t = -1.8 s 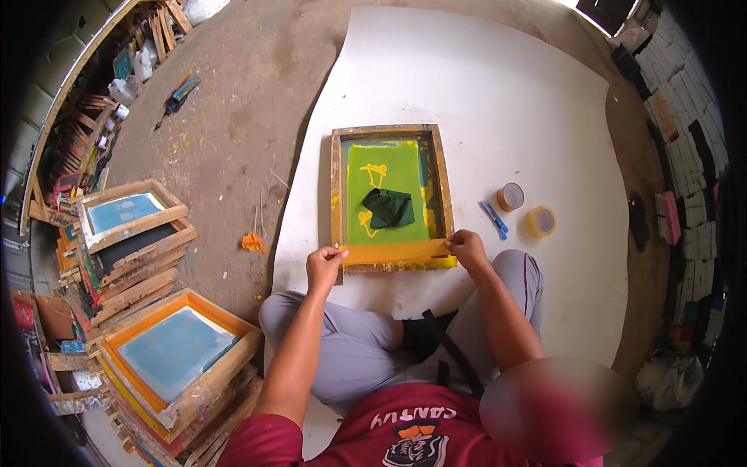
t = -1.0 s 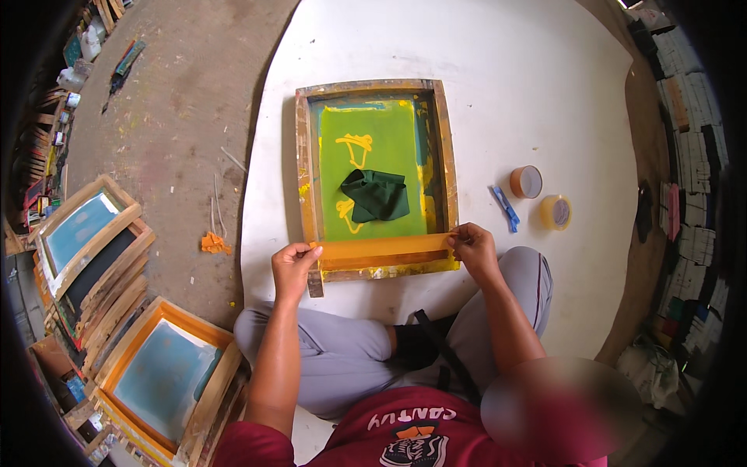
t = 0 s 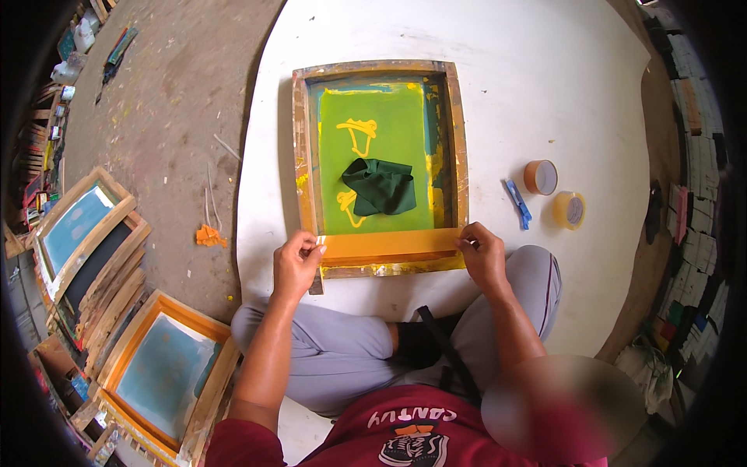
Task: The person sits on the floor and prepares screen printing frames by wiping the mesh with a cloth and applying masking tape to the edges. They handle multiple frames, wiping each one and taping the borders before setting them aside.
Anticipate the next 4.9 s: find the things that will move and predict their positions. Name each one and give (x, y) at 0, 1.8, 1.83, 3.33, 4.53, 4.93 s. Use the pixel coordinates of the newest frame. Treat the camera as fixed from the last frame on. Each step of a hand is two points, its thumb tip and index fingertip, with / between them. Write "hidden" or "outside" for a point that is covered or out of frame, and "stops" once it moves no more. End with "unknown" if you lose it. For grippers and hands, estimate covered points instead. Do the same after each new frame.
left hand: (323, 247)/(315, 241) (323, 261)/(325, 262) (323, 262)/(326, 262) (322, 253)/(319, 251) (327, 259)/(320, 251) (336, 280)/(338, 254)
right hand: (460, 240)/(464, 238) (454, 255)/(449, 253) (454, 256)/(449, 253) (453, 250)/(449, 247) (453, 247)/(454, 244) (442, 265)/(438, 244)

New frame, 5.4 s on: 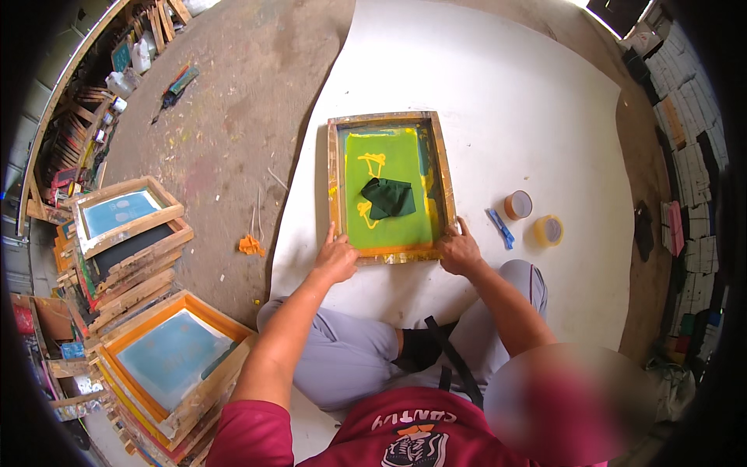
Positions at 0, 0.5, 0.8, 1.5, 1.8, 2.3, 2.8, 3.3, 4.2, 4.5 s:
dark green cloth: (389, 197) (389, 197) (389, 197) (389, 197) (389, 197) (389, 197) (389, 197) (389, 197) (374, 203) (371, 221)
strip of orange tape: (396, 251) (399, 259) (403, 266) (407, 275) (409, 277) (409, 288) (400, 296) (361, 255) stops
left hand: (356, 267)/(353, 260) (368, 268)/(367, 258) (356, 267)/(357, 256) (347, 261)/(348, 255) (342, 262)/(344, 261) (358, 277)/(351, 257) (355, 283)/(350, 258) (353, 284)/(346, 261) (352, 289)/(347, 276) (351, 289)/(347, 283)
right hand: (443, 253)/(438, 246) (430, 255)/(426, 251) (438, 258)/(435, 245) (450, 251)/(442, 245) (453, 254)/(451, 254) (453, 259)/(451, 257) (460, 264)/(453, 253) (441, 254)/(440, 249) (378, 223)/(379, 220) (359, 261)/(365, 255)

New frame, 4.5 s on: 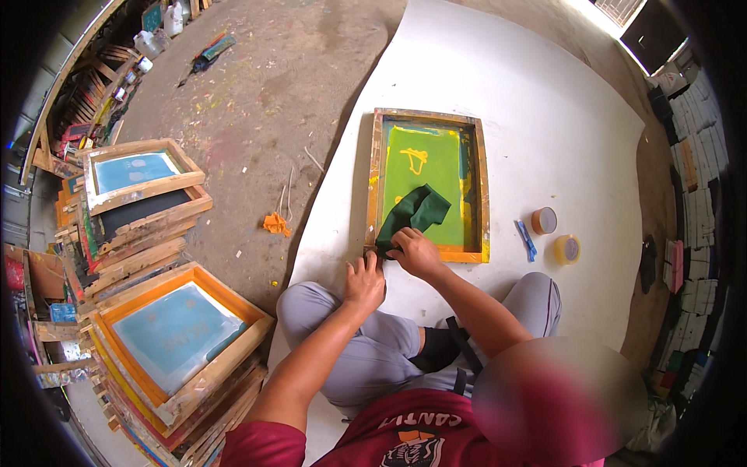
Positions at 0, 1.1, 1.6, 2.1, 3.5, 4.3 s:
dark green cloth: (416, 214) (416, 215) (412, 217) (425, 217) (438, 224) (428, 222)
left hand: (375, 281)/(372, 274) (379, 279)/(375, 270) (369, 256)/(361, 245) (361, 235)/(357, 239) (359, 240)/(357, 246) (360, 239)/(358, 245)
right hand: (389, 253)/(396, 247) (383, 257)/(386, 250) (378, 258)/(380, 249) (425, 256)/(431, 254) (399, 262)/(401, 257) (406, 252)/(407, 249)

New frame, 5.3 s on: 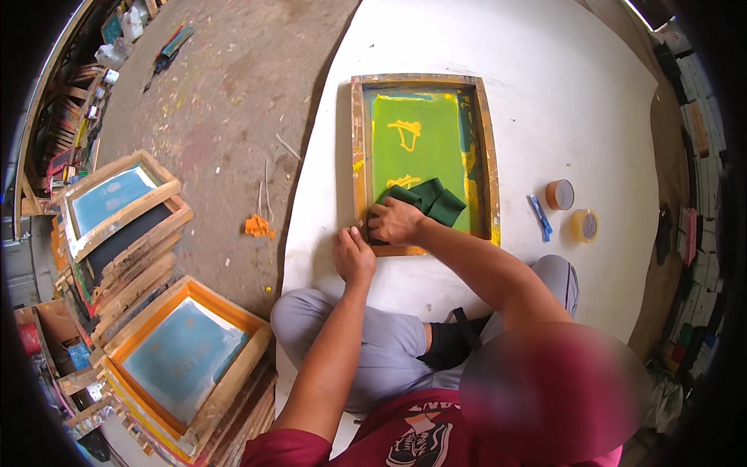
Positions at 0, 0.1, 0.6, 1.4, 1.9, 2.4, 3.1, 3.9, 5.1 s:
dark green cloth: (427, 202) (429, 202) (430, 206) (470, 225) (473, 225) (477, 233) (441, 221) (395, 225) (437, 254)
right hand: (384, 235)/(384, 235) (384, 236)/(384, 236) (386, 233)/(382, 230) (428, 240)/(427, 236) (457, 241)/(458, 241) (460, 242)/(459, 241) (387, 243)/(389, 241) (379, 242)/(383, 237) (406, 248)/(422, 242)

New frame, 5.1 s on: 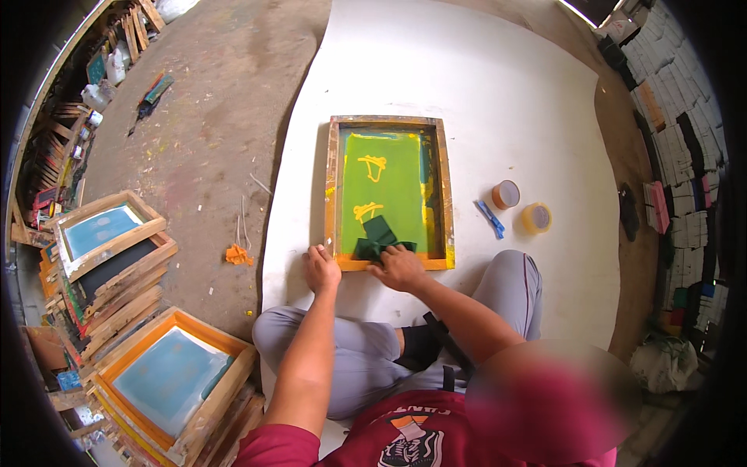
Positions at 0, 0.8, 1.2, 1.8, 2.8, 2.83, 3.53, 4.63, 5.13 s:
wooden screen frame with green mesh: (389, 191) (388, 191) (385, 193) (363, 203) (373, 218) (372, 218) (370, 215) (381, 213) (381, 213)
dark green cloth: (381, 239) (366, 233) (379, 213) (379, 213) (379, 213) (379, 213) (370, 182) (341, 220) (341, 220)
roll of orange tape: (505, 195) (505, 195) (505, 195) (505, 195) (505, 195) (505, 195) (505, 195) (508, 194) (487, 186)
left hand: (320, 246)/(319, 253) (322, 246)/(321, 253) (323, 258)/(320, 266) (276, 228)/(268, 235) (296, 245)/(287, 239) (296, 249)/(287, 243) (303, 253)/(296, 248) (296, 249)/(285, 241) (353, 240)/(346, 229)
right hand: (371, 267)/(386, 262) (380, 242)/(383, 234) (431, 223)/(438, 200) (384, 265)/(384, 256) (376, 271)/(379, 245) (376, 260)/(381, 230) (397, 183)/(403, 182) (485, 196)/(495, 192) (482, 198)/(481, 193)

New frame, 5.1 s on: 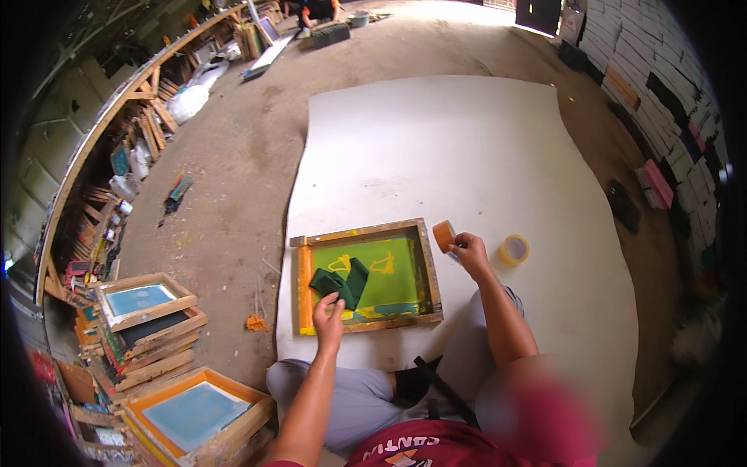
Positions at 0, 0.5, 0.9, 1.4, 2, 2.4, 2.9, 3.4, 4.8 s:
roll of orange tape: (445, 236) (356, 304) (337, 323) (304, 329) (300, 331) (310, 329) (306, 334) (310, 344) (404, 305)
left hand: (341, 302)/(336, 294) (332, 280)/(349, 268) (314, 296)/(326, 277) (301, 297)/(304, 282) (301, 301)/(306, 289) (310, 298)/(320, 292) (304, 303)/(314, 300) (325, 323)/(321, 320) (359, 311)/(361, 316)
right hand: (451, 247)/(451, 243) (381, 302)/(377, 293) (372, 311)/(361, 292) (339, 312)/(329, 289) (323, 309)/(327, 299) (330, 303)/(334, 296) (313, 309)/(323, 301) (322, 324)/(325, 316) (408, 312)/(397, 295)

